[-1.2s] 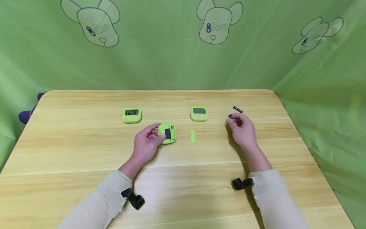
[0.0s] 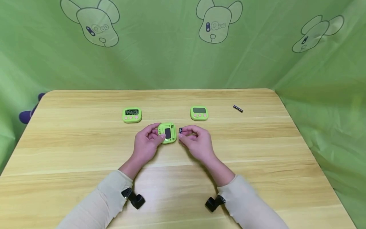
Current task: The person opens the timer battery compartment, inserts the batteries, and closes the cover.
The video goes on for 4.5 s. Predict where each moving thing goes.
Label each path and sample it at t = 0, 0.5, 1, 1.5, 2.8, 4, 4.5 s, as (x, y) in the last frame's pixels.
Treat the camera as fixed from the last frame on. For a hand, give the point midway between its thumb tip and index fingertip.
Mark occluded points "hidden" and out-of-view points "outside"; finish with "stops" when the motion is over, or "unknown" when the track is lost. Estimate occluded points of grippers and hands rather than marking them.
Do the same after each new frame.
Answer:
small black battery: (181, 131) (175, 131) (172, 130) (172, 131) stops
green battery cover: hidden hidden hidden hidden (192, 133) (190, 134) (179, 135)
right hand: (189, 133) (184, 134) (183, 133) (182, 132) (199, 133) (200, 137) (190, 136)

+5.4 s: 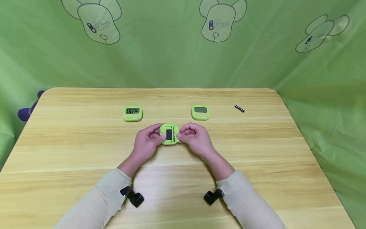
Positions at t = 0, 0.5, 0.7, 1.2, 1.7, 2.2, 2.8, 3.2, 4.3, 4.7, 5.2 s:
green digital timer: (169, 134) (168, 134) (168, 133) (169, 135) (168, 131) (169, 127) (168, 122) (168, 114) stops
left hand: (174, 130) (173, 130) (173, 130) (174, 131) (173, 128) (172, 126) (171, 122) (171, 114) (169, 115) (173, 123) (194, 128)
right hand: (187, 134) (186, 134) (187, 131) (186, 135) (184, 132) (186, 128) (183, 125) (183, 117) (183, 116) (189, 128) (210, 131)

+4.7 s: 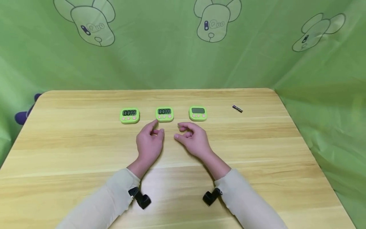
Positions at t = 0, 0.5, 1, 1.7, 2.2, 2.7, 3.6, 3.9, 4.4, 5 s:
green digital timer: (198, 113) (198, 113) (198, 113) (199, 116) (192, 126) (190, 129) (188, 136) stops
left hand: (170, 124) (191, 129) (202, 116) (202, 117) (195, 128) (191, 126) (192, 132) stops
right hand: (186, 130) (207, 132) (215, 115) (214, 118) (208, 127) (205, 134) stops

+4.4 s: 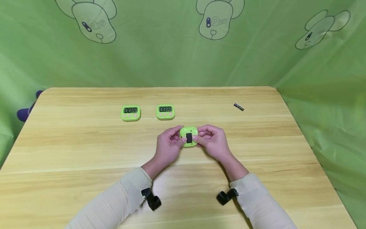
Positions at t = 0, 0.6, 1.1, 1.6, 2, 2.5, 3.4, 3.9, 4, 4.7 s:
small black battery: (238, 107) (238, 107) (238, 107) (238, 107) (238, 107) (238, 107) (238, 107) (238, 112) (238, 115) (222, 126)
green battery cover: (195, 135) (197, 135) (200, 132) (213, 132) (216, 132) stops
right hand: (203, 135) (204, 133) (208, 130) (222, 131) (225, 133) (244, 119) (247, 109) (249, 109) (249, 110) (229, 125)

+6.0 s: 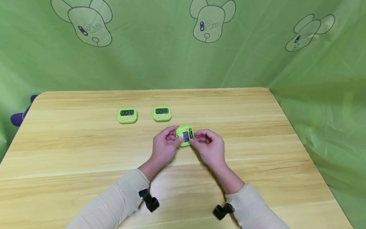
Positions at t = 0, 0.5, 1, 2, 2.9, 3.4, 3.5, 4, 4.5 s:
green battery cover: (212, 134) (212, 134) (212, 134) hidden (211, 132) (210, 136) (211, 135) (197, 136) (193, 136)
right hand: (201, 137) (202, 139) (200, 135) (200, 133) (220, 130) (220, 135) (219, 135) (209, 134) (203, 134)

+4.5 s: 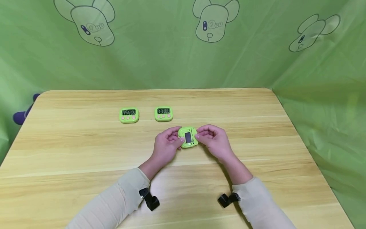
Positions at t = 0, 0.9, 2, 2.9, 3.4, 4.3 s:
green digital timer: (188, 137) (188, 137) (187, 136) (193, 129) (196, 114) (195, 112)
left hand: (192, 133) (192, 133) (191, 131) (194, 130) (198, 115) (197, 113)
right hand: (205, 134) (204, 133) (198, 139) (206, 129) (209, 116) (208, 114)

